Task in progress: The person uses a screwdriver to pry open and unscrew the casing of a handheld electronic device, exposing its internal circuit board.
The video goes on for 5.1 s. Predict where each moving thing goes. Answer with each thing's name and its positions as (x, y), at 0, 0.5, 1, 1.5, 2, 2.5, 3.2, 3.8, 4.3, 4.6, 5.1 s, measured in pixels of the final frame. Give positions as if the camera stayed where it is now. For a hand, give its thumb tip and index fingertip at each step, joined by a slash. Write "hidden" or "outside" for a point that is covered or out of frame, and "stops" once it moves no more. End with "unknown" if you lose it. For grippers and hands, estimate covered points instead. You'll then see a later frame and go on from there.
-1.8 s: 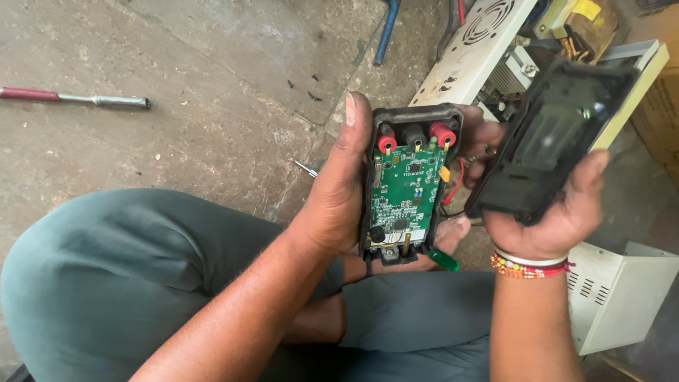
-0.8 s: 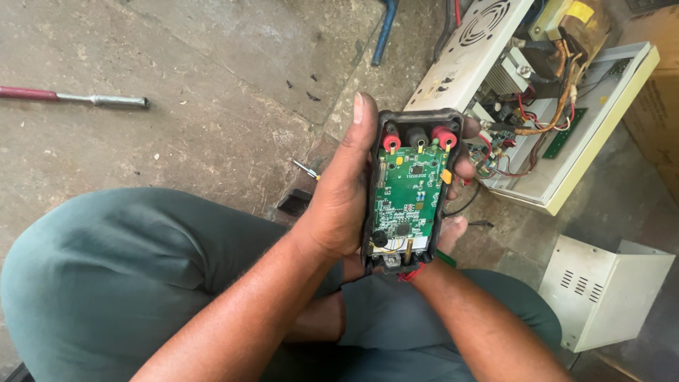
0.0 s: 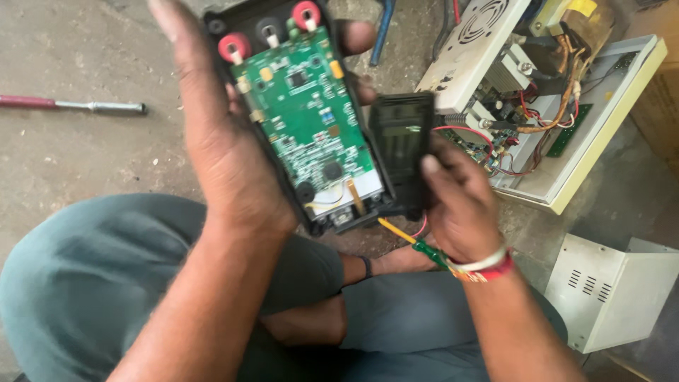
multimeter body with green circuit board: (302, 119) (347, 167) (349, 164) (343, 163) (358, 169) (380, 187) (393, 197) (387, 202) (365, 198) (366, 204) (365, 205)
black plastic back cover: (401, 152) (466, 196) (462, 194) (449, 191) (465, 171) (419, 163) (437, 198) (425, 209) (417, 199) (419, 204) (420, 210)
left hand: (150, 32)/(311, 39) (255, 69)/(381, 73) (253, 66)/(377, 67) (249, 66)/(371, 67) (286, 74)/(383, 90) (434, 190)/(420, 135) (423, 208)/(435, 169) (413, 198)/(421, 173) (392, 182)/(437, 152) (387, 192)/(425, 159) (387, 197)/(421, 160)
right hand: (424, 164)/(408, 139) (525, 191)/(469, 155) (481, 193)/(466, 153) (457, 192)/(454, 153) (465, 191)/(476, 141) (431, 184)/(453, 133) (448, 201)/(483, 144) (478, 197)/(493, 184) (568, 341)/(503, 277) (553, 292)/(499, 263) (503, 233)/(505, 224)

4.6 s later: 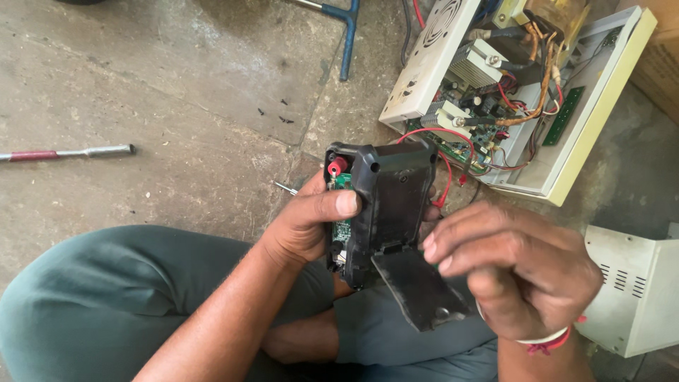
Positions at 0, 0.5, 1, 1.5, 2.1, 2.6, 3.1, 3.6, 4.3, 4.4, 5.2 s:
multimeter body with green circuit board: (342, 214) (342, 216) (344, 213) (346, 185) (347, 195) (349, 194) (347, 193) (346, 190) (343, 187) stops
black plastic back cover: (390, 209) (393, 215) (391, 210) (394, 161) (486, 147) (482, 150) (462, 155) (458, 154) (453, 148) (452, 150) (398, 149)
left hand: (351, 202)/(397, 166) (354, 206)/(395, 168) (362, 195)/(399, 161) (336, 151)/(376, 132) (278, 127)/(388, 125) (282, 125)/(389, 129) (280, 125)/(385, 127) (278, 126)/(380, 129) (277, 124)/(378, 123) (281, 125)/(378, 125) (379, 163)/(379, 151)
right hand: (478, 275)/(455, 255) (460, 227)/(464, 218) (425, 198)/(460, 124) (389, 216)/(412, 131) (562, 202)/(478, 132) (550, 204)/(469, 135) (529, 209)/(459, 115) (525, 201)/(452, 121) (516, 183)/(438, 127) (502, 176)/(433, 129) (396, 180)/(404, 165)

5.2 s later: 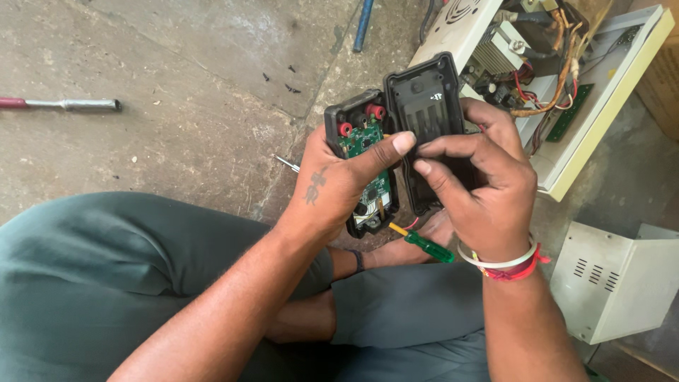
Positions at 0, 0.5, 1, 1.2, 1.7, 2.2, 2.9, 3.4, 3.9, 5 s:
multimeter body with green circuit board: (363, 164) (366, 167) (389, 230) (418, 286) outside outside outside (426, 371) (405, 299) (386, 278)
black plastic back cover: (426, 129) (435, 134) (490, 208) (535, 263) outside outside outside (499, 335) (467, 290) (441, 272)
left hand: (407, 143)/(405, 130) (414, 146)/(410, 129) (443, 220)/(452, 170) (477, 282)/(478, 220) outside outside outside (462, 330)/(485, 303) (442, 286)/(440, 247) (422, 277)/(417, 240)
right hand: (419, 164)/(431, 148) (422, 166)/(437, 152) (588, 321)/(628, 299) (500, 365)/(524, 348) (475, 370)/(462, 327) (471, 368)/(445, 337) outside/(437, 365) outside (547, 261)/(546, 241) (453, 241)/(460, 230)

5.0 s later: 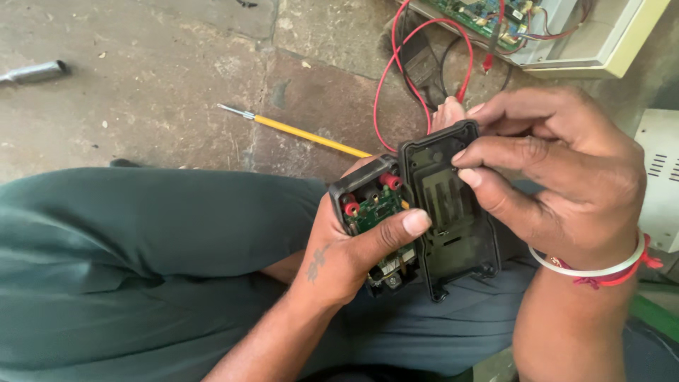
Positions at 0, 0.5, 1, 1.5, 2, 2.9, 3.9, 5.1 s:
multimeter body with green circuit board: (377, 226) (360, 216) (376, 239) (387, 240) (379, 248) (375, 254) (384, 242) (355, 217)
black plastic back cover: (450, 210) (426, 174) (531, 57) (345, 99) (342, 81) (343, 93) (337, 82) (280, 89)
left hand: (422, 220)/(416, 172) (381, 193)/(391, 160) (249, 187)/(413, 143) (299, 164)/(397, 153) (295, 173)/(404, 163) (336, 225)/(398, 164) (303, 182)/(409, 165) (285, 173)/(358, 136)
right hand: (464, 165)/(472, 147) (468, 190)/(468, 105) (548, 103)/(570, 37) (378, 111)/(376, 75) (376, 87)/(369, 59) (356, 120)/(367, 66) (351, 120)/(377, 57) (357, 293)/(325, 116)

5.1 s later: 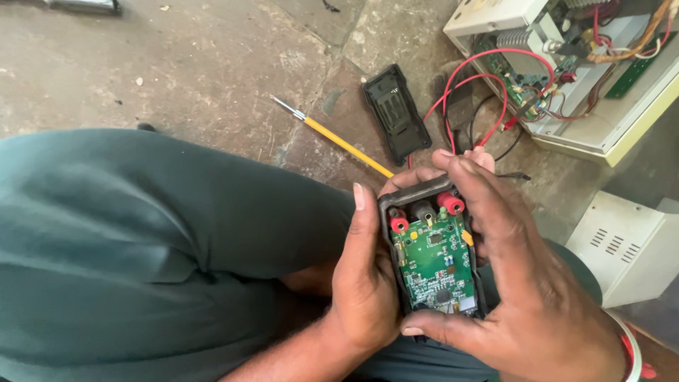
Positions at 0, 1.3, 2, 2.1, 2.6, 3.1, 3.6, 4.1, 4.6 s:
left hand: (353, 191)/(439, 178) (370, 192)/(456, 186) (379, 199)/(454, 181) (381, 202)/(455, 178) (376, 197)/(451, 181) (378, 197)/(451, 174) (370, 188)/(449, 182) (372, 180)/(441, 181) (372, 180)/(438, 182)
right hand: (407, 333)/(463, 162) (452, 254)/(456, 172) (450, 238)/(449, 189) (463, 241)/(452, 192) (447, 252)/(447, 181) (421, 250)/(438, 182) (413, 265)/(425, 182) (416, 261)/(419, 219) (414, 255)/(415, 220)

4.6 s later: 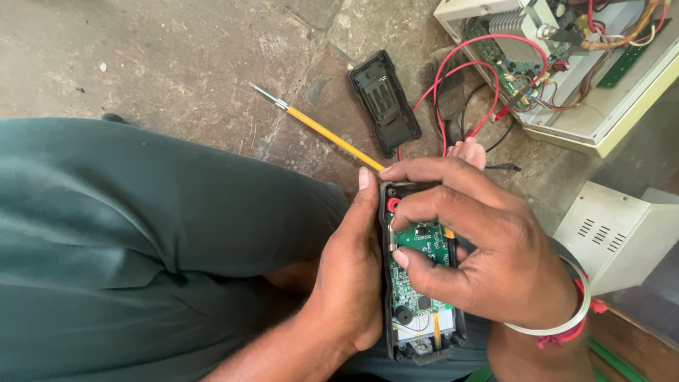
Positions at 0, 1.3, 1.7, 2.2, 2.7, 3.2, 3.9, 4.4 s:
multimeter body with green circuit board: (421, 271) (410, 259) (401, 257) (421, 283) (428, 286) (430, 300) (438, 295) (418, 277)
left hand: (361, 176)/(430, 179) (343, 167)/(417, 168) (334, 159)/(415, 162) (364, 169)/(457, 166) (376, 178)/(459, 169) (384, 185)/(458, 164) (388, 184)/(456, 161) (378, 186)/(448, 164)
right hand: (403, 255)/(405, 219) (395, 250)/(394, 216) (402, 261)/(387, 243) (426, 278)/(412, 254) (430, 285)/(434, 265) (429, 301)/(440, 294) (439, 293)/(442, 265) (403, 253)/(431, 216)

